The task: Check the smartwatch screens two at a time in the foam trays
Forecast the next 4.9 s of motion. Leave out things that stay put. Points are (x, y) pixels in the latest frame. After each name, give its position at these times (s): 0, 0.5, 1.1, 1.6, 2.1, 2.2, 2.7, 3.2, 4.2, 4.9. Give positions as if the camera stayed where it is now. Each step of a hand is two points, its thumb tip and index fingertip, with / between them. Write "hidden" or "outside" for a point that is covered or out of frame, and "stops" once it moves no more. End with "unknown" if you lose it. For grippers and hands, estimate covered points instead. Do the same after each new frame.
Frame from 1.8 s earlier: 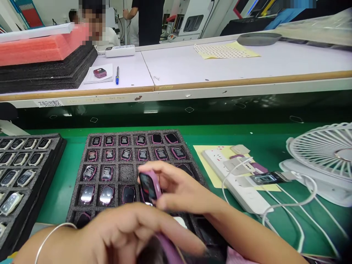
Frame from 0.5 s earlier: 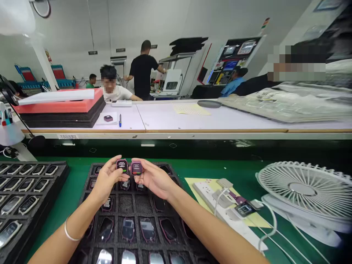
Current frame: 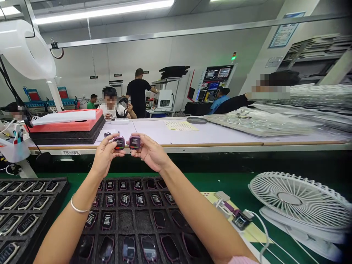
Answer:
purple smartwatch: (119, 144) (120, 130) (122, 130) (124, 154) (125, 171) (126, 175) (129, 182) (129, 182) (126, 122) (126, 127)
purple smartwatch: (135, 142) (135, 130) (137, 129) (138, 153) (141, 171) (141, 175) (143, 179) (142, 179) (140, 121) (141, 126)
left hand: (118, 142)/(119, 135) (123, 138)/(120, 120) (128, 137)/(122, 118) (130, 161)/(124, 141) (132, 178)/(127, 160) (132, 182)/(128, 165) (128, 183)/(129, 170) (127, 184)/(128, 170) (130, 130)/(126, 110) (134, 134)/(127, 116)
right hand: (138, 135)/(132, 135) (137, 130)/(132, 122) (139, 138)/(134, 121) (141, 163)/(135, 145) (141, 178)/(136, 163) (141, 182)/(136, 167) (139, 182)/(137, 173) (139, 187)/(137, 172) (141, 123)/(137, 113) (141, 135)/(138, 118)

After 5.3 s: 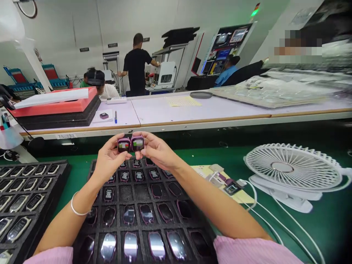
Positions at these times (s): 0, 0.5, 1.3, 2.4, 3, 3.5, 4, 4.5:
purple smartwatch: (124, 145) (125, 170) (126, 171) (125, 172) (127, 174) stops
purple smartwatch: (137, 143) (136, 168) (137, 170) (136, 169) (137, 171) stops
left hand: (130, 152)/(124, 135) (130, 172)/(126, 162) (128, 174)/(127, 164) (130, 177)/(125, 164) (130, 176)/(127, 168) stops
right hand: (139, 153)/(133, 136) (136, 169)/(132, 162) (136, 176)/(133, 166) (136, 176)/(134, 164) (136, 175)/(134, 167) stops

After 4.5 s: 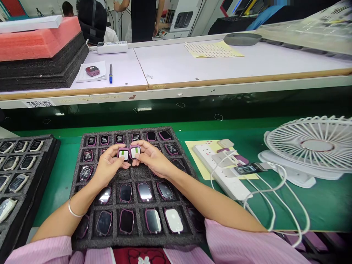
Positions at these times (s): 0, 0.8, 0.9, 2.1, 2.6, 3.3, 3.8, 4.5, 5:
left hand: (127, 157)/(125, 146) (127, 155)/(125, 151) (127, 155)/(125, 150) (127, 157)/(124, 151) (129, 159)/(124, 149) (128, 159)/(127, 149) (125, 152)/(125, 149) (125, 157)/(122, 140) (122, 151)/(123, 145)
right hand: (133, 156)/(131, 146) (133, 152)/(132, 150) (132, 154)/(132, 150) (132, 155)/(132, 150) (131, 161)/(132, 148) (133, 154)/(133, 149) (135, 147)/(132, 149) (134, 160)/(130, 144) (135, 160)/(131, 145)

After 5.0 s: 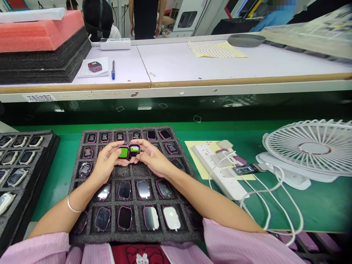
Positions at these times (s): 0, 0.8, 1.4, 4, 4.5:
purple smartwatch: (123, 152) (122, 151) (116, 151) (114, 158) (114, 158)
purple smartwatch: (134, 149) (136, 150) (138, 152) (131, 156) (131, 156)
black foam tray of purple watches: (134, 180) (134, 180) (134, 180) (123, 167) (131, 166)
left hand: (123, 149)/(123, 142) (119, 148)/(122, 142) (125, 153)/(121, 142) (73, 173)/(71, 160) (132, 161)/(128, 151)
right hand: (135, 157)/(131, 143) (134, 153)/(132, 143) (134, 148)/(134, 146) (175, 166)/(173, 152) (166, 153)/(162, 145)

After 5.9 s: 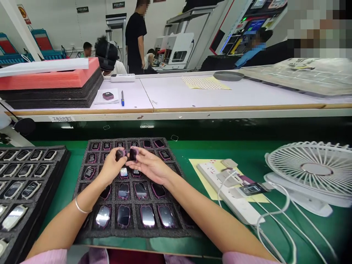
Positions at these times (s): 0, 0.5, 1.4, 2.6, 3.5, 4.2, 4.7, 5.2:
purple smartwatch: (120, 154) (121, 160) (121, 162) (122, 163) (123, 163) (122, 162) (127, 160) (129, 161)
purple smartwatch: (133, 154) (132, 161) (134, 161) (135, 162) (135, 162) (135, 163) (139, 158) (140, 160)
left hand: (125, 156)/(124, 149) (126, 162)/(123, 154) (127, 164)/(125, 155) (128, 164)/(126, 155) (129, 164)/(126, 156) (130, 164)/(126, 156) (127, 155)/(126, 152) (129, 162)/(128, 155)
right hand: (134, 156)/(132, 149) (135, 163)/(130, 155) (138, 165)/(131, 155) (139, 166)/(131, 156) (139, 166)/(131, 156) (139, 165)/(131, 156) (141, 157)/(136, 151) (139, 164)/(136, 154)

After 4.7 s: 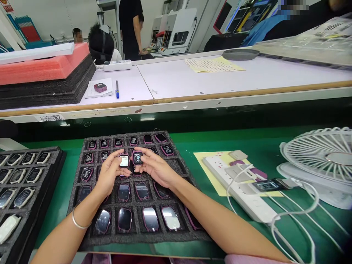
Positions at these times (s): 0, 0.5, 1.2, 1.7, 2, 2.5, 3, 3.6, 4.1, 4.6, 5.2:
purple smartwatch: (124, 161) (127, 162) (127, 163) (128, 164) (128, 166) (128, 165) (128, 164) (127, 161) (121, 177) (89, 258) (125, 153)
purple smartwatch: (137, 158) (139, 160) (139, 159) (140, 160) (141, 162) (141, 161) (140, 162) (139, 159) (139, 175) hidden (140, 150)
left hand: (123, 156)/(123, 150) (126, 163)/(126, 155) (131, 163)/(127, 156) (131, 165)/(127, 155) (126, 159)/(127, 157) (128, 165)/(129, 157) (128, 164)/(127, 156) (131, 165)/(127, 153) unknown
right hand: (139, 157)/(134, 149) (138, 164)/(135, 153) (138, 165)/(135, 153) (137, 165)/(136, 154) (139, 158)/(136, 155) (137, 163)/(136, 155) (139, 164)/(136, 155) (138, 165)/(135, 154) (140, 193)/(133, 163) outside/(157, 247) (144, 144)/(138, 143)

